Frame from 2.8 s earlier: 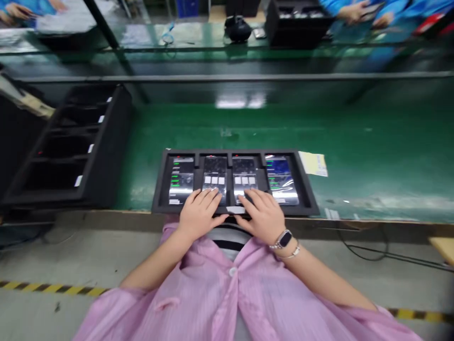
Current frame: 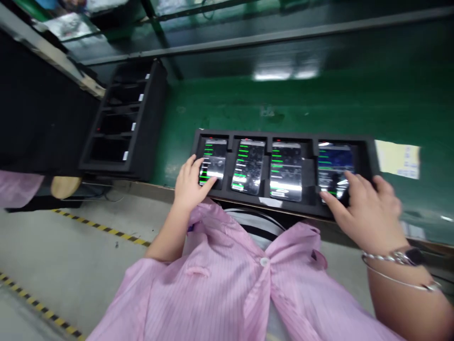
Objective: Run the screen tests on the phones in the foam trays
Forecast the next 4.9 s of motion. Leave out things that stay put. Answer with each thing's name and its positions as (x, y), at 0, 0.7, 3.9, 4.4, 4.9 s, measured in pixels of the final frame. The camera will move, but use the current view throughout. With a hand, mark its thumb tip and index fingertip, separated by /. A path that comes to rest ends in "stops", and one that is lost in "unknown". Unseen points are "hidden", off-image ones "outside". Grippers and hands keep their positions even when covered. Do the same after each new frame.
left hand: (213, 176)/(201, 160) (212, 174)/(202, 158) (301, 207)/(301, 180) (305, 196)/(302, 154) (209, 178)/(200, 163)

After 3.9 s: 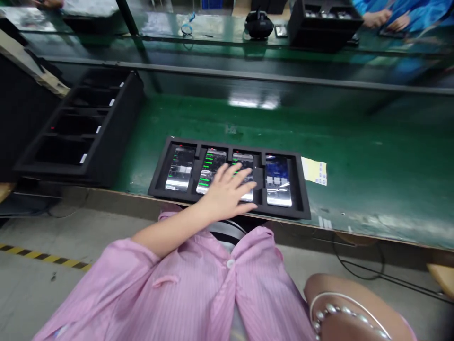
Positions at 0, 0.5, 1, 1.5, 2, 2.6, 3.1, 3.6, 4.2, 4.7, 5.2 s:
left hand: (252, 206)/(253, 185) (252, 195)/(249, 162) (177, 183)/(169, 169) (179, 181)/(174, 168) (211, 187)/(207, 169) (209, 186)/(203, 165) (225, 178)/(218, 161) (227, 181)/(220, 166) (188, 169)/(177, 152) (190, 170)/(186, 160) (189, 170)/(187, 165)

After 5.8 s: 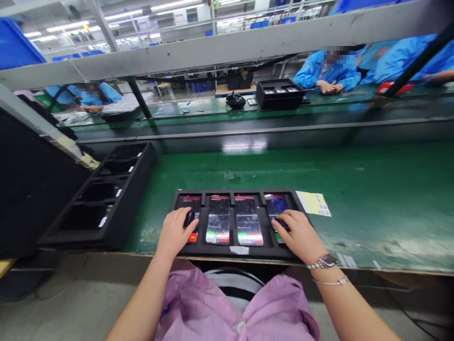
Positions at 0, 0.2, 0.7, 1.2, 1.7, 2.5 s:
left hand: (193, 219)/(191, 210) (194, 220)/(191, 212) (213, 249)/(210, 232) (185, 249)/(177, 230) (182, 251)/(173, 231) (202, 238)/(193, 216)
right hand: (273, 220)/(274, 219) (274, 221)/(272, 217) (267, 226)/(272, 207) (240, 255)/(239, 235) (276, 262)/(280, 237) (238, 253)/(245, 224)

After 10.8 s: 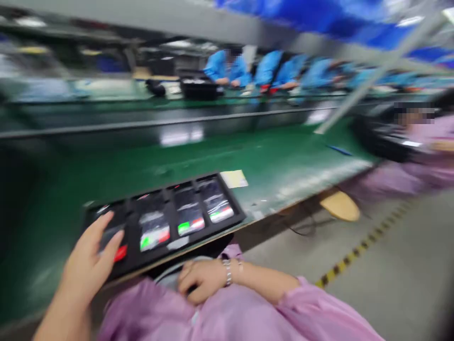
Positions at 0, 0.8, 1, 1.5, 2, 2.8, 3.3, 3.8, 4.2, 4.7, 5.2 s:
right hand: (170, 311)/(188, 300) (180, 242)/(180, 220) (178, 243)/(180, 221) (207, 232)/(211, 205) (208, 231)/(209, 210) (206, 231)/(209, 211) (194, 237)/(195, 219) (188, 207)/(189, 187) (184, 215)/(189, 199) stops

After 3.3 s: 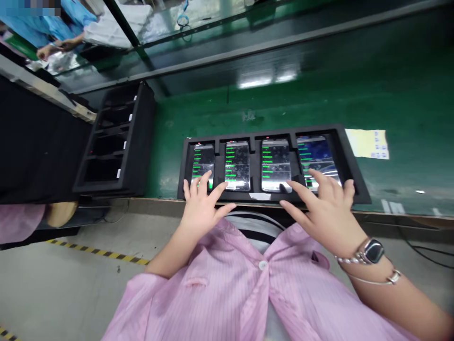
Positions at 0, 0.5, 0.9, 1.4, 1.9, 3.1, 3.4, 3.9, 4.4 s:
left hand: (232, 204)/(225, 185) (230, 171)/(208, 142) (236, 180)/(227, 165) (239, 188)/(234, 177) (240, 189)/(233, 166) (238, 184)/(226, 160) (238, 184)/(226, 161) (239, 200)/(229, 178) (240, 191)/(231, 171)
right hand: (285, 202)/(290, 184) (291, 168)/(299, 143) (277, 176)/(286, 159) (279, 176)/(285, 162) (279, 177)/(285, 161) (280, 177)/(284, 162) (280, 177)/(282, 163) (275, 193)/(278, 180) (272, 188)/(279, 171)

